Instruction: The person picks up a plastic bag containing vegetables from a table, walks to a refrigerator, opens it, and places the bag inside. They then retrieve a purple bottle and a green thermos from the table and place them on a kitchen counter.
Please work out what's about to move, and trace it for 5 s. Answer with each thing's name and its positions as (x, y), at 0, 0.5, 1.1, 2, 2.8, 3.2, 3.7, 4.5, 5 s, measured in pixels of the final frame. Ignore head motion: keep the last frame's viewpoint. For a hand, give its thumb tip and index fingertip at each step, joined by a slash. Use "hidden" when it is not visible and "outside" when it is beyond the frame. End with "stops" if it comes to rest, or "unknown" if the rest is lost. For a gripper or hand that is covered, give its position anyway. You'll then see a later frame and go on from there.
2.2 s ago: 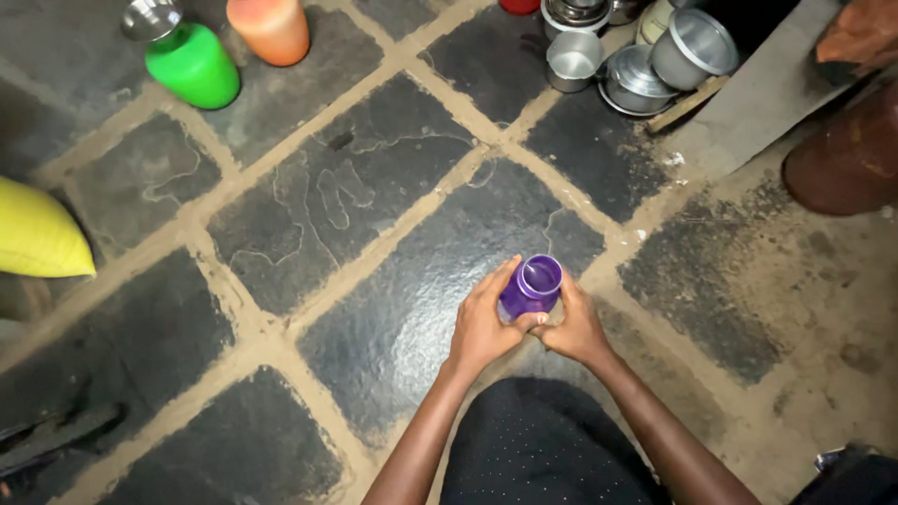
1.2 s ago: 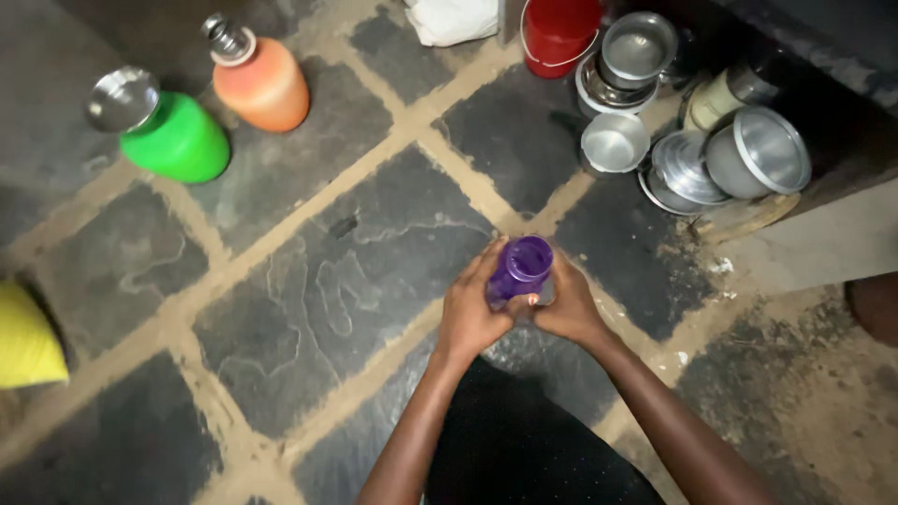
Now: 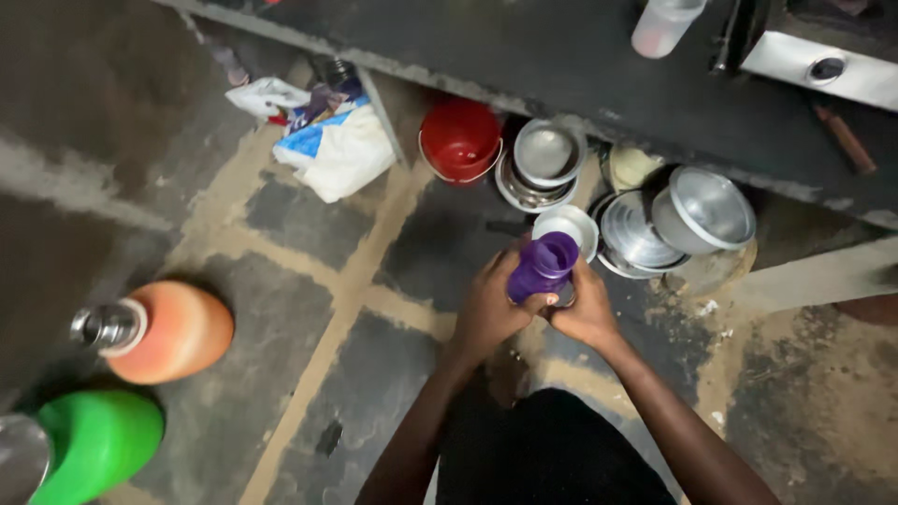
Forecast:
purple bottle: (543, 268) (539, 144) (520, 18) outside outside stops
left hand: (556, 298)/(530, 238) (541, 146)/(524, 93) (512, 3)/outside outside outside outside outside outside outside
right hand: (534, 301)/(551, 247) (529, 172)/(554, 121) (500, 36)/outside outside outside outside outside outside (620, 11)/outside

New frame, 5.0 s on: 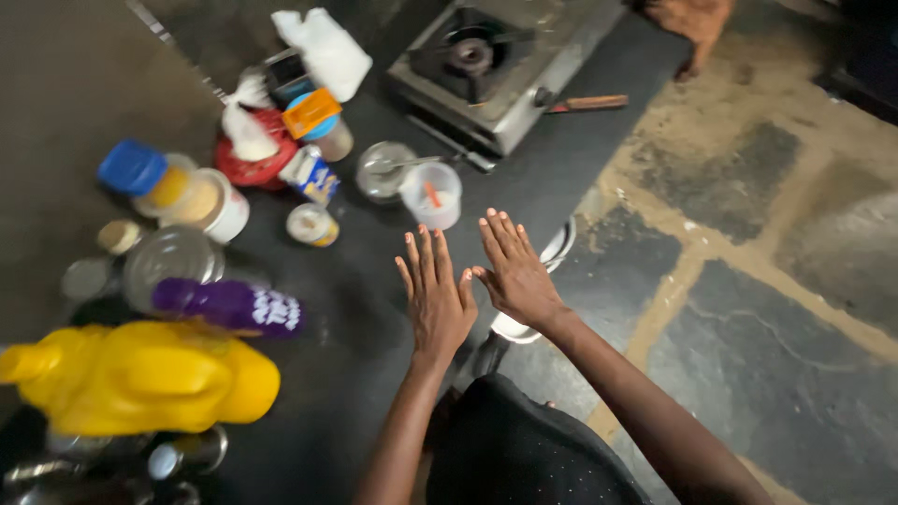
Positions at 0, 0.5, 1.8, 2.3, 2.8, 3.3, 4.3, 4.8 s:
left hand: (468, 272)/(434, 231) (644, 277)/(624, 224) outside outside outside outside outside outside
right hand: (474, 269)/(483, 221) (646, 278)/(675, 235) outside outside outside outside outside outside

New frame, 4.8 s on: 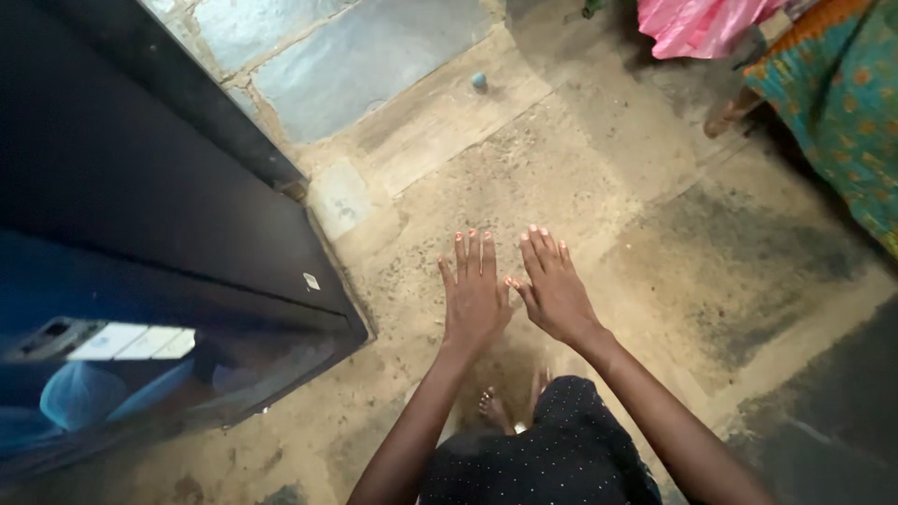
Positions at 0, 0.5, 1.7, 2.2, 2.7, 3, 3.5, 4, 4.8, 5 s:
left hand: (507, 283)/(484, 236) (500, 147)/(472, 112) outside outside outside outside outside outside outside outside
right hand: (512, 282)/(526, 237) (508, 148)/(505, 105) outside outside outside outside outside outside outside outside

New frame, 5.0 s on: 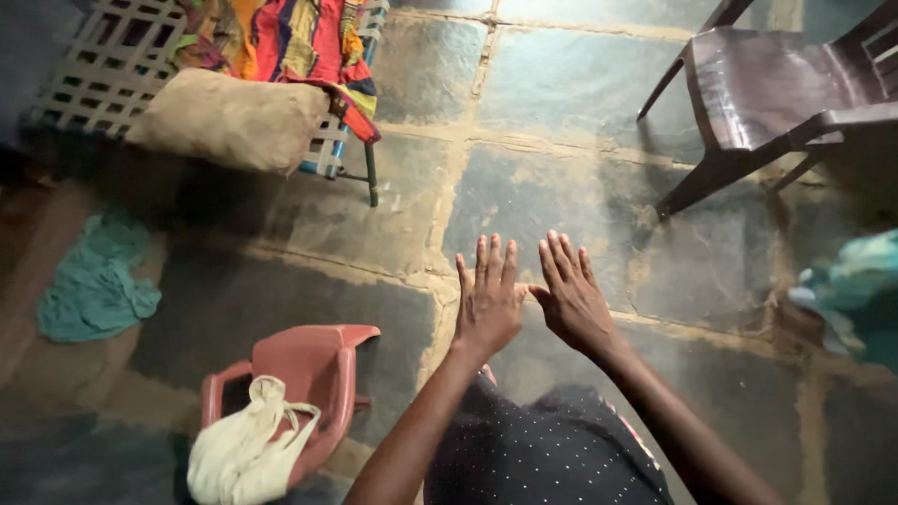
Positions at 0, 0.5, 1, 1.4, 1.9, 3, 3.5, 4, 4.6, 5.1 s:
left hand: (520, 291)/(508, 244) (525, 156)/(512, 115) (565, 36)/(557, 0) outside outside outside outside outside outside outside
right hand: (533, 288)/(545, 244) (531, 153)/(546, 113) (573, 33)/outside outside outside outside outside outside outside outside

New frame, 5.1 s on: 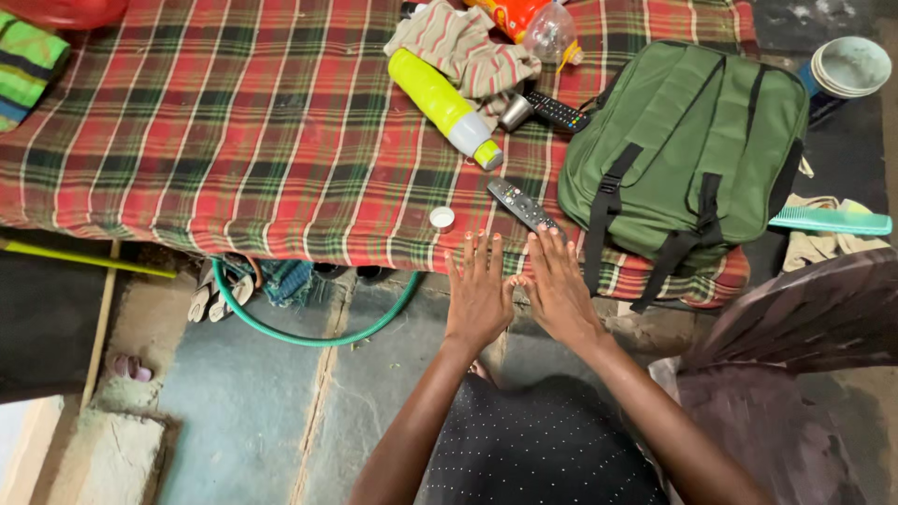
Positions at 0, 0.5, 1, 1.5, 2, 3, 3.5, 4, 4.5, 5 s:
grey remote control: (526, 209) (526, 209) (526, 209) (526, 209) (516, 220) (418, 173) (373, 168) stops
left hand: (511, 278)/(494, 236) (518, 234)/(496, 197) (516, 214)/(499, 182) (519, 225)/(510, 182) (506, 218)/(515, 200) (401, 196)/(392, 167) (369, 186)/(358, 179) (376, 200)/(358, 186) (388, 189)/(361, 163) (433, 167)/(411, 130)
right hand: (521, 278)/(535, 235) (527, 232)/(535, 192) (524, 213)/(531, 179) (519, 231)/(526, 197) (524, 235)/(526, 196) (426, 191)/(401, 164) (380, 200)/(357, 166) (388, 204)/(360, 174) (399, 187)/(388, 155) (435, 161)/(446, 127)

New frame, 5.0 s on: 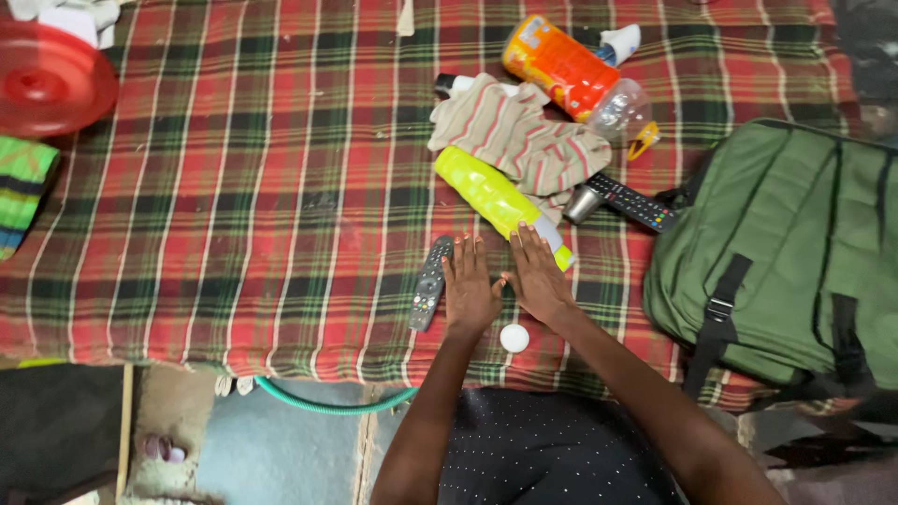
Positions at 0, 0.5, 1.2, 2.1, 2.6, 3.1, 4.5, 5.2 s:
lime green and grey thermos bottle: (498, 202) (498, 202) (497, 210) (533, 238) (651, 297) (771, 484) outside outside
left hand: (503, 280)/(476, 240) (544, 274)/(535, 228) (524, 271)/(532, 224) (546, 278)/(556, 217) (654, 331)/(676, 265) outside/(840, 448) outside outside
right hand: (505, 272)/(515, 233) (549, 273)/(571, 237) (549, 277)/(559, 249) (573, 271)/(596, 243) (658, 329)/(694, 293) outside/(865, 482) outside outside

